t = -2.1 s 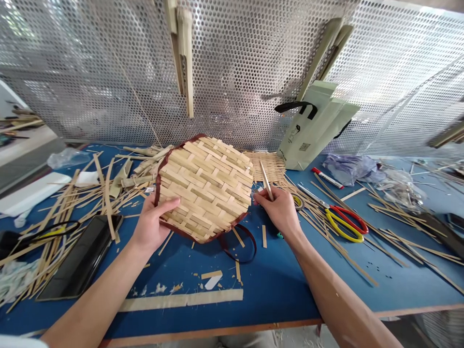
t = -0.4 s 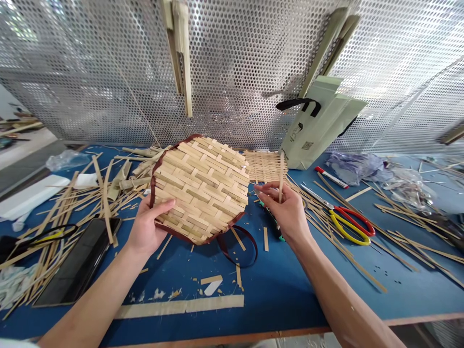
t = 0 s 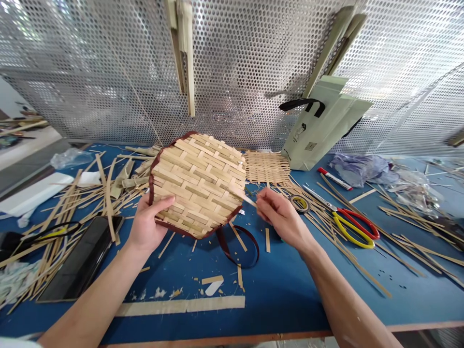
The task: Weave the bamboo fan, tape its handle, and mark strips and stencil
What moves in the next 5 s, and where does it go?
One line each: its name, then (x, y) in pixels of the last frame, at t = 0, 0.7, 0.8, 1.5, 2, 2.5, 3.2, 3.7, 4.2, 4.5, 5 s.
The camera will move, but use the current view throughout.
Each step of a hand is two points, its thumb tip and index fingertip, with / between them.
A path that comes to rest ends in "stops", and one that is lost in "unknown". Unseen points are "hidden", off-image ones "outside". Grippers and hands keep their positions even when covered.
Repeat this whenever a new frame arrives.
left hand: (177, 194)/(171, 183) (175, 194)/(169, 187) (175, 194)/(169, 187) (174, 193)/(168, 180) (176, 197)/(172, 180) (175, 195)/(169, 176) (179, 195)/(174, 177) (183, 200)/(182, 189) (182, 196)/(176, 177) (184, 197)/(177, 176) (183, 199)/(178, 180)
right hand: (258, 194)/(262, 207) (257, 201)/(258, 214) (256, 202)/(258, 214) (257, 201)/(260, 215) (257, 202)/(260, 216) (256, 202)/(259, 217) (255, 203)/(257, 217) (255, 204)/(260, 218) (256, 206)/(258, 217) stops

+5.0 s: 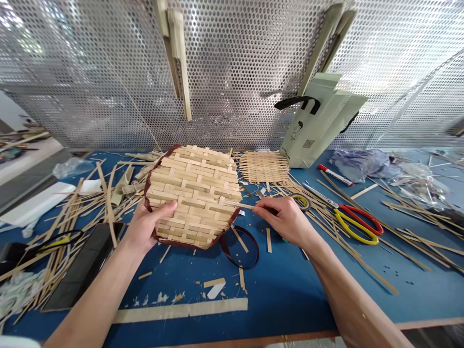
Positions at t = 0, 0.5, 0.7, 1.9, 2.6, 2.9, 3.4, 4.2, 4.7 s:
woven bamboo fan: (194, 196) (193, 196) (193, 196) (193, 194) (209, 228) (219, 202) (221, 196) (207, 193) (199, 189)
thin bamboo handle strip: (250, 207) (250, 207) (250, 206) (250, 207) (266, 276) (262, 263) (255, 257) (249, 250) (245, 248)
dark brown ribbon: (240, 248) (240, 247) (240, 247) (240, 247) (253, 255) (238, 257) (236, 257) (237, 251) (234, 251)
left hand: (181, 202)/(176, 184) (182, 201)/(175, 181) (183, 202)/(175, 181) (179, 202)/(173, 183) (189, 212)/(191, 199) (175, 197)/(179, 187) (184, 204)/(183, 189) (176, 198)/(173, 185) (167, 194)/(165, 184)
right hand: (254, 207)/(256, 217) (253, 207)/(255, 217) (253, 207)/(256, 216) (253, 207)/(257, 217) (241, 223)/(242, 216) (250, 204)/(249, 201) (253, 197)/(254, 194) (269, 188)/(272, 193) (255, 193)/(262, 204)

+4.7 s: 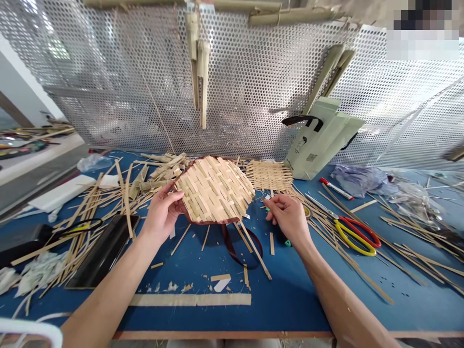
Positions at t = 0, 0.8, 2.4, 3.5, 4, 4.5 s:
woven bamboo fan: (214, 189) (213, 192) (217, 195) (241, 230) hidden hidden
thin bamboo handle strip: (252, 245) (251, 249) (279, 246) (282, 205) hidden hidden
dark brown ribbon: (243, 247) (243, 247) (243, 253) (234, 310) hidden hidden
left hand: (187, 192)/(184, 183) (185, 191)/(184, 182) (193, 196)/(192, 194) (169, 181)/(180, 185) (170, 181)/(180, 185) (177, 184)/(184, 188)
right hand: (262, 197)/(267, 208) (265, 200)/(264, 202) (245, 221)/(238, 206) (265, 195)/(264, 193) unknown

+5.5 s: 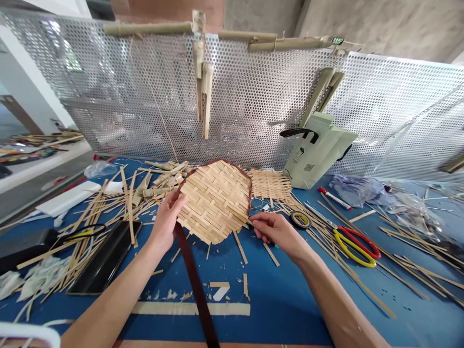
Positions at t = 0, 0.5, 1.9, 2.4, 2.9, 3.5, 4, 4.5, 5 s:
woven bamboo fan: (215, 200) (213, 191) (200, 176) (199, 182) (189, 180) (175, 176) (181, 176) stops
thin bamboo handle strip: (248, 223) (241, 223) (249, 224) (241, 221) (237, 211) (224, 192) (232, 204) (235, 207) (236, 209)
dark brown ribbon: (196, 285) (195, 285) (225, 249) (234, 241) (244, 234) (232, 211) (231, 225) stops
left hand: (189, 194)/(189, 188) (204, 205)/(201, 194) (195, 198)/(188, 188) (196, 199)/(189, 189) (188, 196)/(181, 186) (176, 193)/(167, 183) (182, 194)/(174, 185) stops
right hand: (250, 221)/(248, 224) (239, 218)/(240, 226) (223, 253)/(218, 249) (233, 240)/(224, 240) (245, 235)/(235, 232) (290, 210)/(285, 207) (289, 199)/(286, 202) (283, 200)/(284, 203) (279, 201)/(283, 211)

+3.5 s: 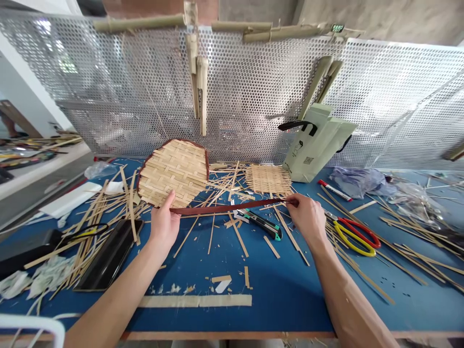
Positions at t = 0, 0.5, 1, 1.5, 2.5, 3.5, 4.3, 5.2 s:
woven bamboo fan: (174, 174) (180, 174) (182, 174) (183, 175) (183, 175) (202, 184) (240, 191) (229, 190)
thin bamboo handle strip: (223, 188) (232, 200) (234, 203) (235, 204) (236, 205) (241, 230) (234, 243) (220, 250)
dark brown ribbon: (232, 207) (231, 220) (232, 220) (232, 219) (232, 220) (229, 221) (221, 224) (232, 232)
left hand: (176, 190)/(166, 181) (181, 191)/(174, 183) (182, 192)/(173, 183) (183, 191)/(174, 184) (184, 192)/(176, 183) (195, 196)/(188, 189) (211, 208)/(211, 205) (231, 221)/(226, 250)
right hand: (290, 204)/(285, 201) (288, 192)/(286, 195) (282, 194)/(283, 197) (278, 194)/(282, 204) (278, 197)/(283, 191) (269, 197)/(270, 190) (262, 200)/(260, 195) (252, 202)/(252, 195)

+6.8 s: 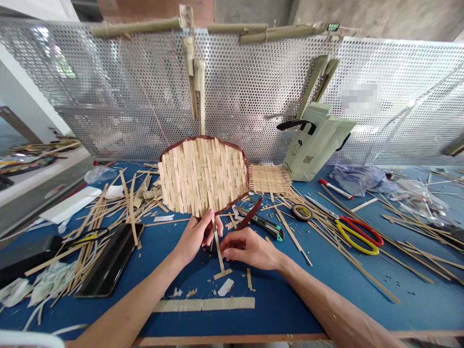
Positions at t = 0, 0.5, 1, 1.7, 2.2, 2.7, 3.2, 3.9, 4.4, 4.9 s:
woven bamboo fan: (204, 176) (214, 179) (241, 188) (258, 183) (258, 184) (260, 183) (259, 183) (251, 186) (247, 188) (243, 189)
thin bamboo handle strip: (217, 239) (217, 245) (235, 249) (245, 236) (248, 238) (250, 237) (247, 238) (240, 243) (236, 246) (234, 248)
dark brown ribbon: (248, 216) (252, 211) (224, 243) (208, 205) (197, 197) (203, 198) (218, 222) (222, 223) (229, 225) (227, 229)
left hand: (213, 207)/(221, 234) (219, 212)/(223, 240) (226, 218)/(220, 242) (209, 208)/(211, 200) (197, 202)/(199, 194) (202, 205)/(203, 195) (214, 216)/(220, 204) (223, 224)/(220, 222) (228, 229)/(232, 230) (230, 232)/(233, 238)
right hand: (221, 254)/(220, 258) (226, 235)/(226, 235) (247, 211)/(250, 210) (257, 205)/(267, 203) (259, 204)/(268, 205) (261, 203)/(271, 204) (260, 203)/(269, 205) (251, 207)/(260, 211) (250, 208)/(257, 213) (247, 209)/(252, 213)

